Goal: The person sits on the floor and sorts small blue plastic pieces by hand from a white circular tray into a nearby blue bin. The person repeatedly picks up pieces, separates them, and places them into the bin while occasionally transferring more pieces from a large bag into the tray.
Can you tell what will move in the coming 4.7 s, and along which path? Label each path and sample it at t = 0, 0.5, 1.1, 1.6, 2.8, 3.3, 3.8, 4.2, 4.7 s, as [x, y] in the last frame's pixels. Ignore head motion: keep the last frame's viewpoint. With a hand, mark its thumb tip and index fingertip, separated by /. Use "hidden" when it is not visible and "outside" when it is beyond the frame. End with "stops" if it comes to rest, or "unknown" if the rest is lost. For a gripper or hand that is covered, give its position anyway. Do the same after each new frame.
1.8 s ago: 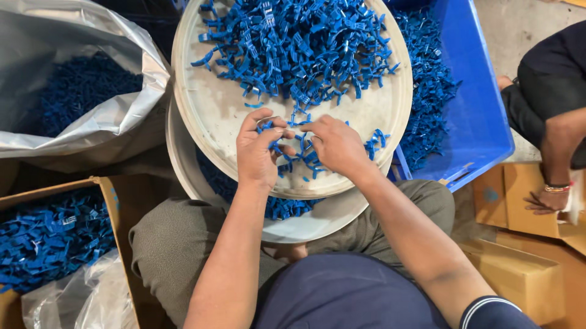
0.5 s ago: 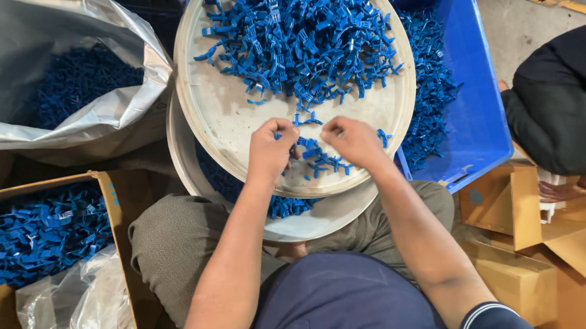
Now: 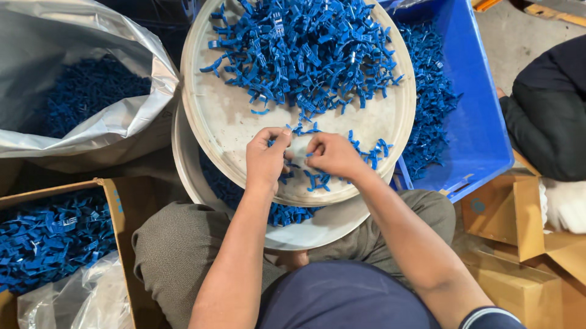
handful of blue plastic pieces: [274, 143] [282, 156] [278, 150] [280, 148] [264, 147] [279, 145] [291, 145] [301, 158] [278, 143]
left hand: [288, 131]/[290, 135] [293, 134]/[288, 136] [293, 137]/[291, 135] [269, 123]/[279, 130] [256, 125]/[256, 125] [298, 138]/[292, 135] [307, 137]/[307, 141] [310, 142]/[308, 146] [282, 124]/[273, 121]
right hand: [305, 162]/[309, 152] [308, 141]/[309, 128] [312, 148]/[318, 146] [304, 145]/[306, 131] [307, 118]/[316, 88] [308, 173]/[304, 129] [317, 159]/[328, 123] [338, 138]/[325, 145] [339, 146]/[339, 129]

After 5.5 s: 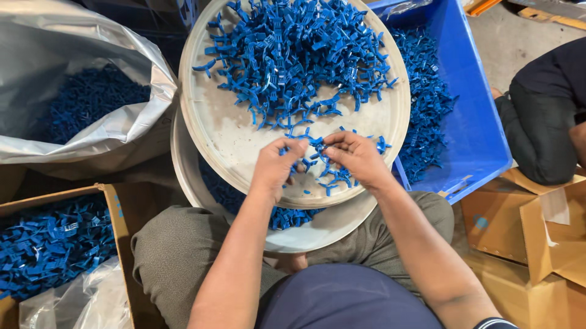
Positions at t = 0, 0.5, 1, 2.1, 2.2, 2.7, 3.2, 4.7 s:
handful of blue plastic pieces: [287, 159] [299, 160] [298, 162] hidden hidden [268, 155] [275, 153] [287, 159]
left hand: [304, 145]/[302, 150] [316, 155]/[314, 160] [306, 144]/[309, 149] [282, 130]/[284, 148] [289, 133]/[289, 145] [271, 126]/[270, 119] [270, 122]/[274, 129] [272, 123]/[294, 133]
right hand: [328, 152]/[324, 144] [323, 152]/[320, 150] [310, 166]/[311, 158] [308, 143]/[309, 136] [308, 147]/[310, 142] [315, 151]/[318, 134] [306, 143]/[307, 135] [302, 150]/[292, 125]

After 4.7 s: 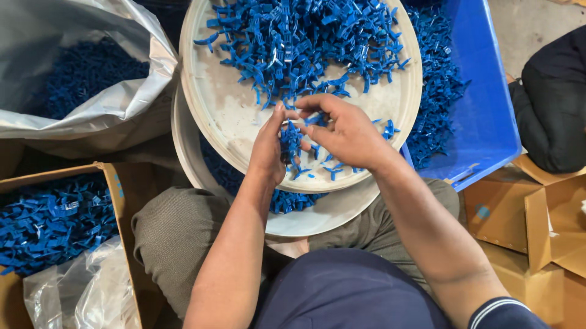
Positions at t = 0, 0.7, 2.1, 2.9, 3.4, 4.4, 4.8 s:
handful of blue plastic pieces: [290, 143] [278, 140] [287, 136] [308, 144] [269, 128] hidden hidden
left hand: [276, 104]/[298, 116] [278, 113]/[279, 115] [301, 122]/[297, 123] [319, 141]/[319, 141] [272, 107]/[270, 109] [263, 137]/[236, 104] [298, 144]/[299, 147]
right hand: [307, 133]/[297, 107] [325, 132]/[323, 126] [332, 129]/[337, 111] [336, 131]/[323, 129] [331, 143]/[334, 131] [314, 147]/[316, 137] [308, 158]/[310, 147]

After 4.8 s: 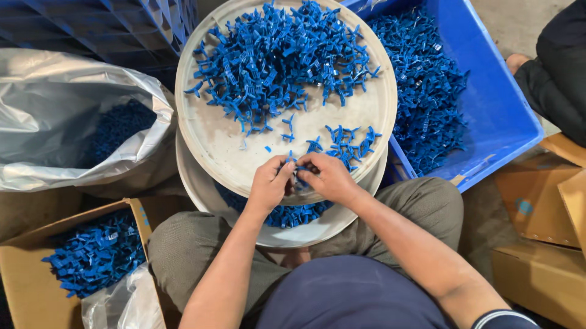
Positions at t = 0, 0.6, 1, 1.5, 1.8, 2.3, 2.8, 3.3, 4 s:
small bunch of blue plastic pieces: [289, 163] [270, 163] [270, 146] [247, 152] [249, 151] [257, 143] [250, 142] [231, 139] [236, 141]
cluster of blue Y-shaped plastic pieces: [348, 146] [348, 146] [348, 146] [348, 146] [320, 161] [282, 170] [263, 172] [266, 170] [267, 200]
left hand: [291, 163]/[294, 165] [274, 152]/[272, 147] [275, 142]/[278, 146] [251, 145]/[249, 141] [253, 143]/[252, 141] [263, 139]/[261, 136] [257, 137]/[254, 134] [242, 131]/[237, 131] [246, 133]/[242, 131]
right hand: [299, 174]/[301, 164] [302, 132]/[291, 127] [291, 151]/[285, 145] [326, 189]/[318, 173] [338, 143]/[342, 122] [308, 188]/[314, 165] [296, 216]/[296, 194] [280, 178]/[271, 155] [298, 225]/[292, 212]

